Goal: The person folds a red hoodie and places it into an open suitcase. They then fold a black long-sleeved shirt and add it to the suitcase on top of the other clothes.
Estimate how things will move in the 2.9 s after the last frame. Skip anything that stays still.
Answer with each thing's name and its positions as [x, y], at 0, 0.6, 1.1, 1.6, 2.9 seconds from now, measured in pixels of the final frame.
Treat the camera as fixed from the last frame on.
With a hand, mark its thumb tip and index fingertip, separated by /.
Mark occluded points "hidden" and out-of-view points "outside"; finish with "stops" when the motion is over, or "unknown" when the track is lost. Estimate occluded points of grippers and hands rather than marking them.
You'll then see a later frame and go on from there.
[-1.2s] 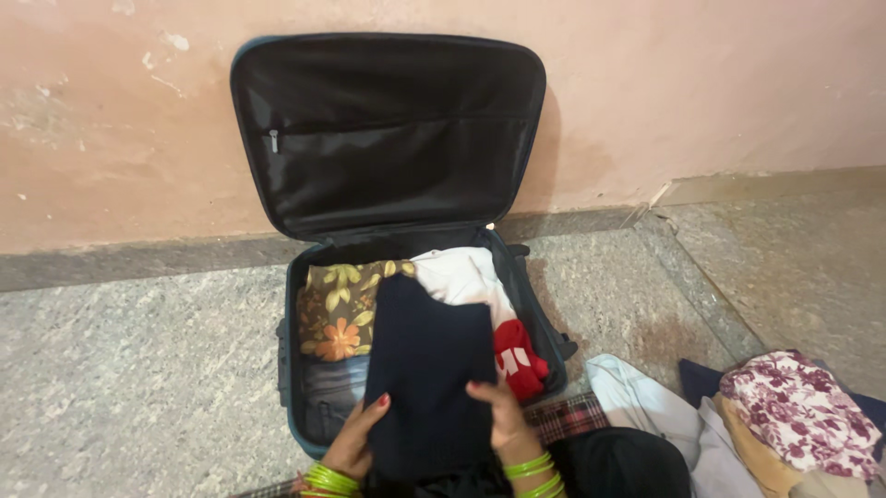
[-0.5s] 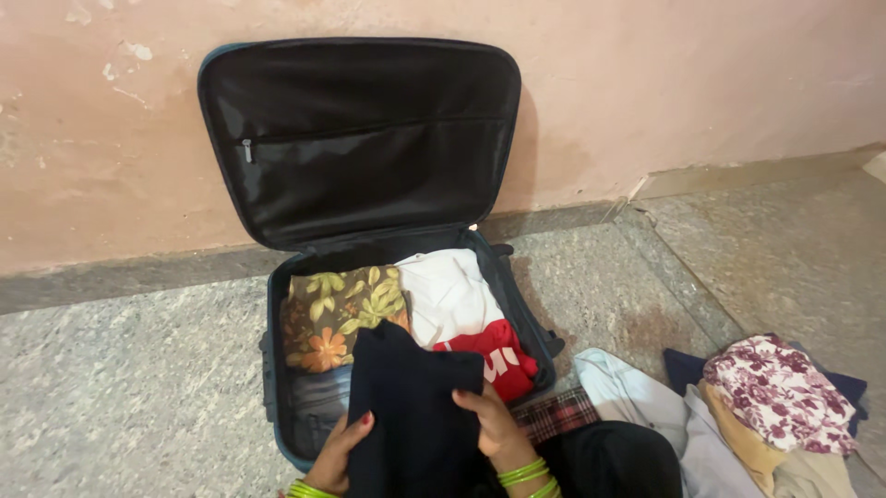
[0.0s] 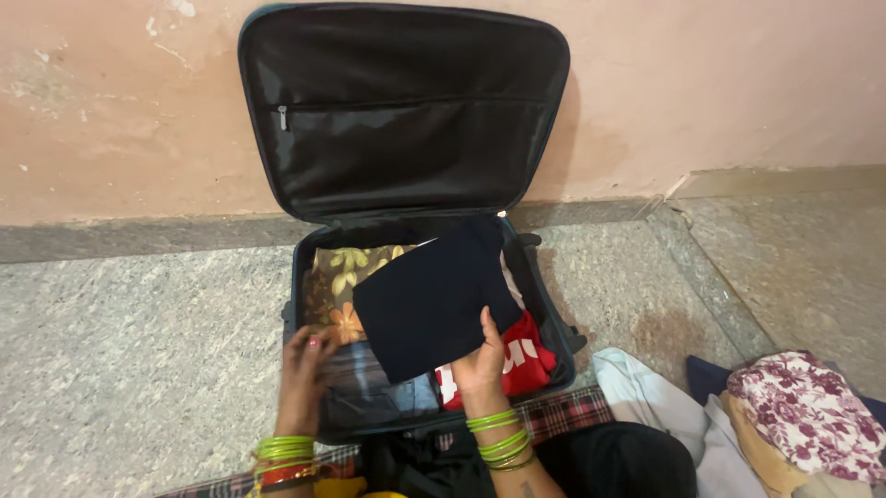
folded black shirt: [436, 300] [476, 353] [480, 354] [466, 348] hidden
teal suitcase lid with black lining: [404, 111] [404, 111] [404, 111] [404, 111] [426, 310]
left hand: [318, 342]/[312, 329] [443, 374]/[433, 349] [455, 383]/[427, 333] [449, 391]/[439, 337] [296, 348]/[282, 318]
right hand: [486, 311]/[469, 295] [555, 350]/[557, 341] [509, 400]/[489, 336] [499, 392]/[481, 329] [558, 318]/[559, 291]

